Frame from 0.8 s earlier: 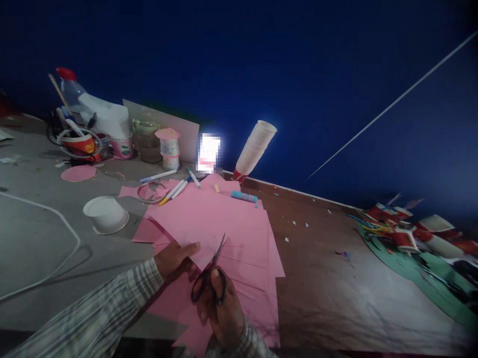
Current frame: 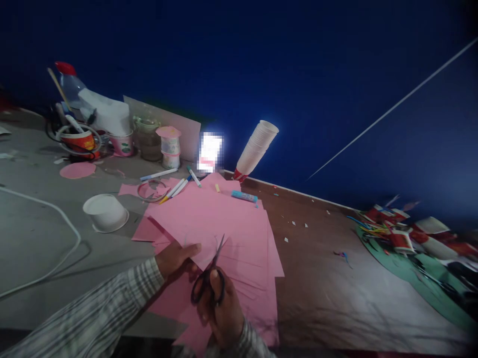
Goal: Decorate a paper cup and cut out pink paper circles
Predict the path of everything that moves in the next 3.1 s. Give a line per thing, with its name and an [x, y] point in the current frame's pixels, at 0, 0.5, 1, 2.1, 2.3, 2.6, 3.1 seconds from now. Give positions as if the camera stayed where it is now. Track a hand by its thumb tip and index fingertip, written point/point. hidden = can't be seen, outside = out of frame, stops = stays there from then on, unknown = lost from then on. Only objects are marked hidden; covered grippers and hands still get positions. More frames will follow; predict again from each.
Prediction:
left hand: [203, 245]/[201, 262] [204, 246]/[201, 262] [205, 245]/[202, 261] [200, 243]/[197, 255] [196, 243]/[198, 254] [198, 243]/[196, 252] [198, 242]/[192, 253]
right hand: [214, 266]/[199, 280] [212, 267]/[198, 281] [211, 268]/[201, 281] [208, 270]/[198, 274] [207, 271]/[197, 274] [206, 271]/[198, 276] [203, 273]/[198, 276]

